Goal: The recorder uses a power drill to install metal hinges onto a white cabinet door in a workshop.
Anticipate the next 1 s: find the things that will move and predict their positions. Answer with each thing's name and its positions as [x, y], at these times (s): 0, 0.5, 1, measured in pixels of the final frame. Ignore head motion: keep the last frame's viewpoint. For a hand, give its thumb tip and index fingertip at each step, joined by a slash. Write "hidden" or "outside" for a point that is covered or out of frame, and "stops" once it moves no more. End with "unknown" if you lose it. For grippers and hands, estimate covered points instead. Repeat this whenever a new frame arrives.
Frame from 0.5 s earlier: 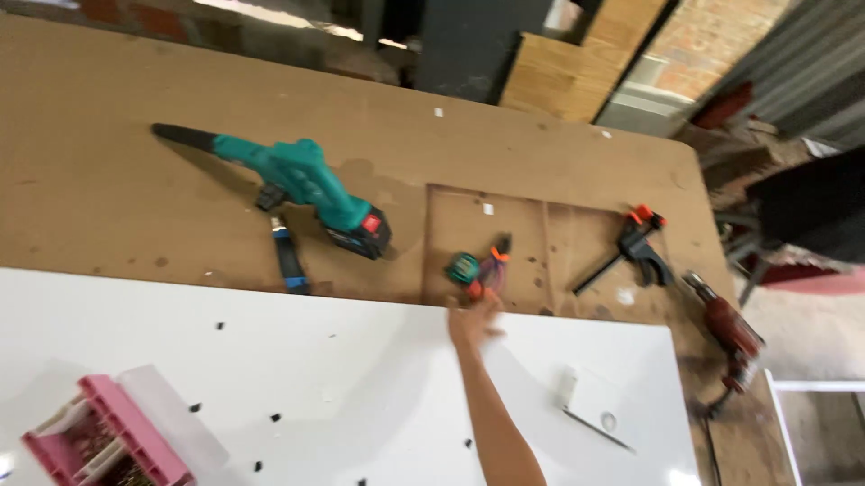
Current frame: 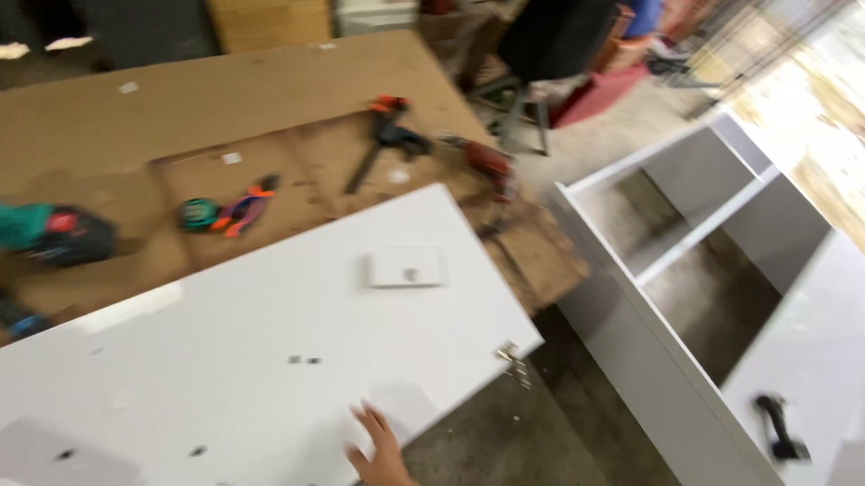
pink plastic screw organizer box: outside [403, 415] [572, 387]
right hand: [349, 448]/[355, 409] outside/[474, 446] [578, 411]/[574, 390]

